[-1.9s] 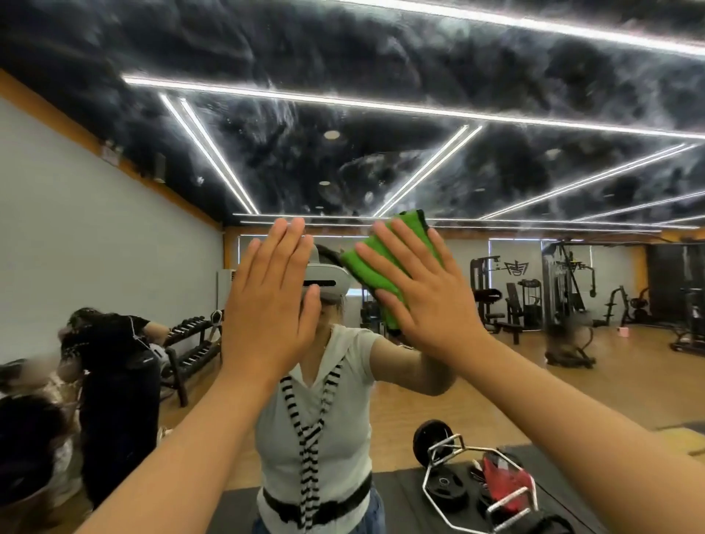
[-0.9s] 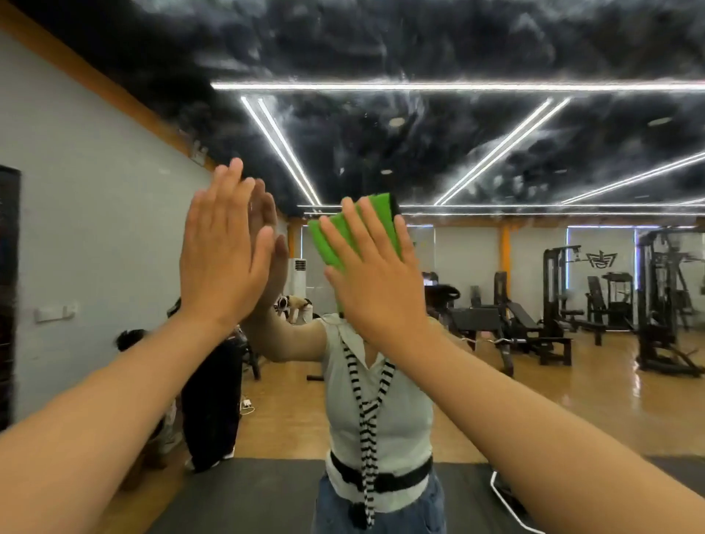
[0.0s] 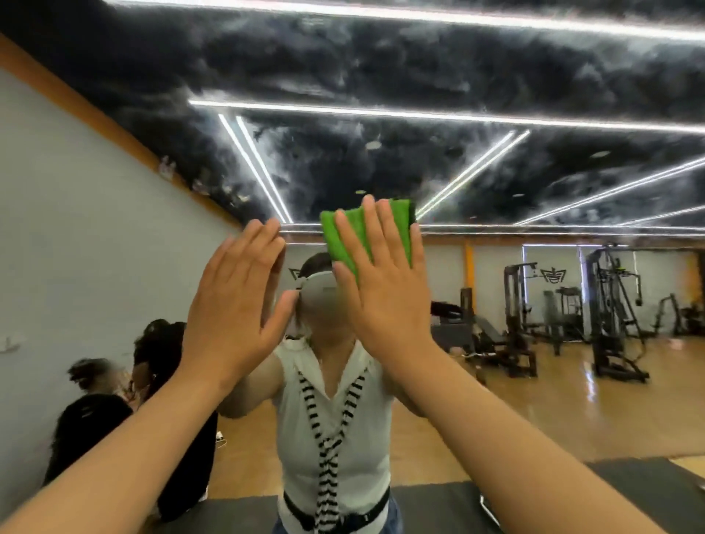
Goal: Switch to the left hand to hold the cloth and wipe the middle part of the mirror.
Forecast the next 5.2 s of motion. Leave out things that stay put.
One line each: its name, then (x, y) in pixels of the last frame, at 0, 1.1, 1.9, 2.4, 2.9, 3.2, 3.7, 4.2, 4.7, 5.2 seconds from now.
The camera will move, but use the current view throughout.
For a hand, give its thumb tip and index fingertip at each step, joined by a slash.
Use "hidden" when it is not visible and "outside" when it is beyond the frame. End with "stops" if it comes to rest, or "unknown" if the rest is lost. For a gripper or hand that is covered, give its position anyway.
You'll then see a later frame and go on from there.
green cleaning cloth: (369, 243) (360, 229) (289, 205) (218, 225) (180, 239) (207, 201) (185, 229) (206, 247) (231, 284) (200, 236)
left hand: (294, 285)/(279, 230) (297, 285)/(280, 230) (122, 241)/(112, 184) (123, 262)/(111, 202) (120, 258)/(105, 200) (126, 262)/(106, 201) (123, 262)/(105, 201) (125, 264)/(107, 201) (121, 269)/(107, 204) (109, 259)/(109, 207)
right hand: (340, 257)/(344, 210) (330, 248)/(335, 200) (263, 203)/(274, 156) (187, 230)/(200, 178) (145, 244)/(159, 191) (165, 199)/(182, 152) (149, 237)/(168, 190) (180, 253)/(192, 204) (203, 286)/(225, 235) (174, 239)/(189, 192)

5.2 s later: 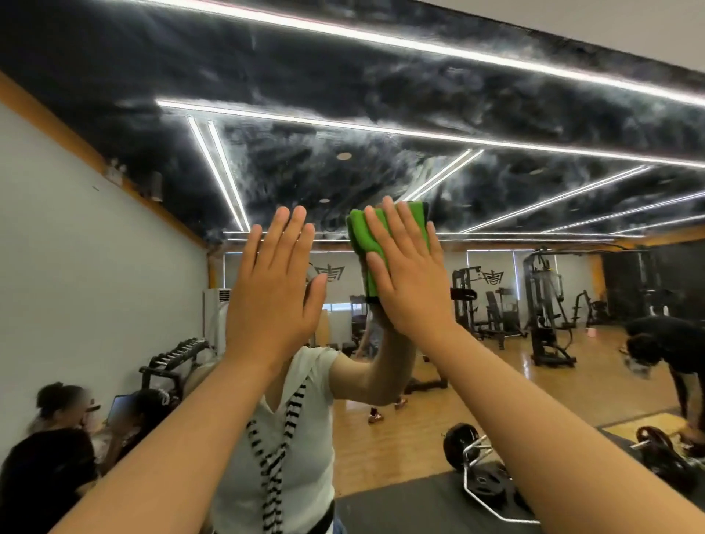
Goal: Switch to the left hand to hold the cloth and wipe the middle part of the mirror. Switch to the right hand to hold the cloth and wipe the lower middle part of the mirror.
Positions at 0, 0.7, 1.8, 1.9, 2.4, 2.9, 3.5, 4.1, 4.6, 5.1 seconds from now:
green cleaning cloth: (390, 247) (366, 284) (341, 239) (350, 254) (355, 255) (316, 220) (322, 257) (265, 230) (223, 229) (234, 236)
left hand: (321, 268)/(306, 221) (340, 277)/(308, 277) (386, 244)/(357, 190) (393, 268)/(375, 213) (380, 275)/(385, 225) (347, 232)/(342, 182) (362, 271)/(342, 215) (306, 238)/(277, 183) (265, 231)/(221, 178) (273, 244)/(242, 187)
right hand: (370, 250)/(372, 208) (365, 291)/(366, 240) (411, 260)/(418, 222) (413, 259)/(419, 223) (414, 259)/(414, 224) (409, 261)/(408, 226) (405, 261)/(406, 228) stops

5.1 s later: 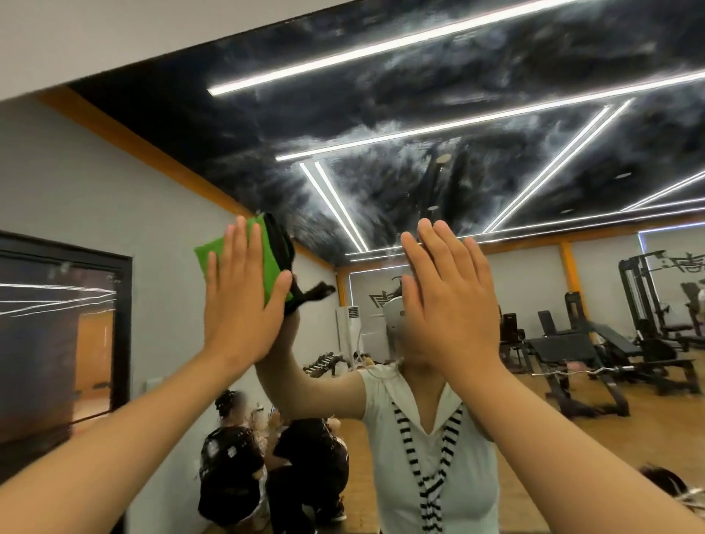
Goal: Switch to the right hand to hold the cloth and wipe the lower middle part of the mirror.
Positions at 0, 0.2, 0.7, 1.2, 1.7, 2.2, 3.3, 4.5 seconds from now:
green cleaning cloth: (246, 264) (233, 245) (240, 244) (245, 285) (222, 330) (155, 257) (157, 315) (121, 325)
left hand: (281, 266)/(248, 220) (265, 244)/(234, 201) (276, 245)/(244, 200) (287, 294)/(256, 240) (263, 338)/(241, 281) (178, 265)/(170, 216) (178, 340)/(185, 284) (152, 340)/(138, 287)
right hand: (409, 268)/(414, 228) (411, 268)/(414, 229) (410, 269)/(413, 230) (409, 269)/(415, 231) (230, 266)/(242, 239) (226, 266)/(239, 236) stops

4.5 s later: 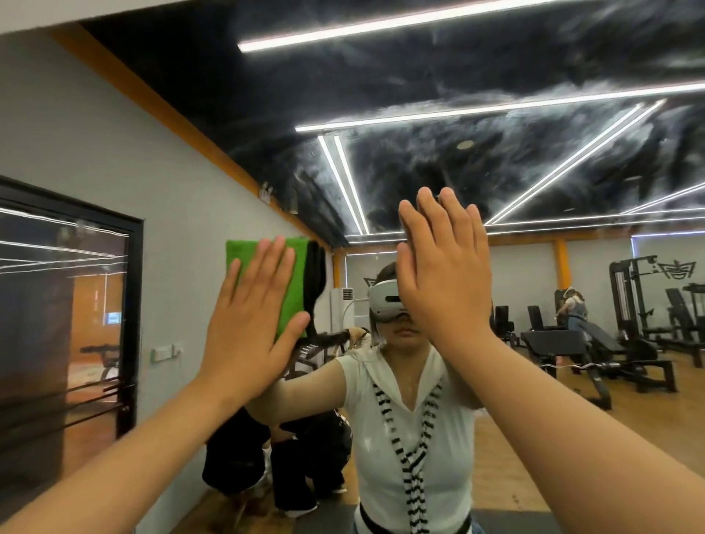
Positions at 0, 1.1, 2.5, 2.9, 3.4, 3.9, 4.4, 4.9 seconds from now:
green cleaning cloth: (273, 290) (234, 287) (270, 236) (296, 276) (61, 263) (34, 280) (61, 278) (49, 293)
left hand: (306, 309)/(290, 248) (246, 315)/(253, 258) (298, 255)/(287, 195) (301, 316)/(318, 258) (78, 281)/(80, 225) (64, 295)/(51, 237) (87, 296)/(82, 238) (76, 312)/(67, 254)
right hand: (407, 237)/(412, 198) (406, 239)/(413, 199) (408, 240)/(413, 202) (404, 244)/(413, 201) (148, 258)/(153, 217) (156, 273)/(159, 230) stops

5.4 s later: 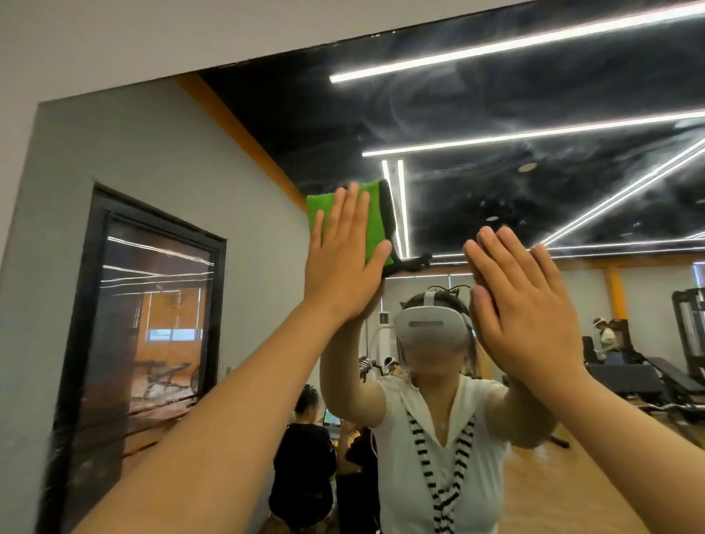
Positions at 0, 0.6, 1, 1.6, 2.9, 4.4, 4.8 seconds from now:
green cleaning cloth: (351, 228) (368, 182) (403, 298) (488, 208) (492, 291) (389, 299) (380, 274)
left hand: (387, 236)/(362, 187) (400, 190)/(382, 142) (433, 322)/(426, 261) (505, 221)/(516, 171) (513, 311)/(509, 253) (416, 317)/(407, 262) (403, 296)/(402, 241)
right hand: (478, 284)/(477, 239) (479, 284)/(479, 239) (487, 286)/(474, 245) (599, 272)/(589, 225) (602, 273)/(585, 227) (444, 284)/(439, 243) (445, 288)/(441, 243)

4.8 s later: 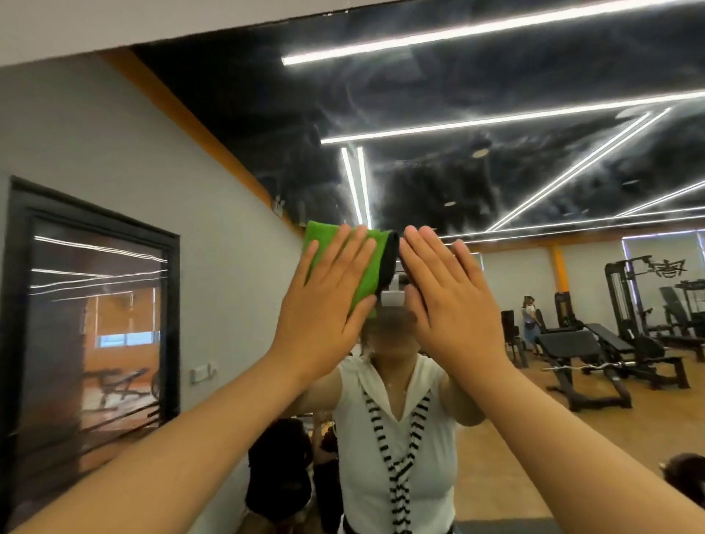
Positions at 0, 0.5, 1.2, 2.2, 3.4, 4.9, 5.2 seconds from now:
green cleaning cloth: (346, 271) (344, 231) (341, 294) (336, 357) (290, 223) (273, 233) (279, 314)
left hand: (371, 292)/(367, 236) (368, 254)/(366, 199) (357, 323)/(366, 266) (349, 399)/(367, 338) (327, 242)/(308, 185) (302, 254)/(288, 196) (286, 354)/(308, 297)

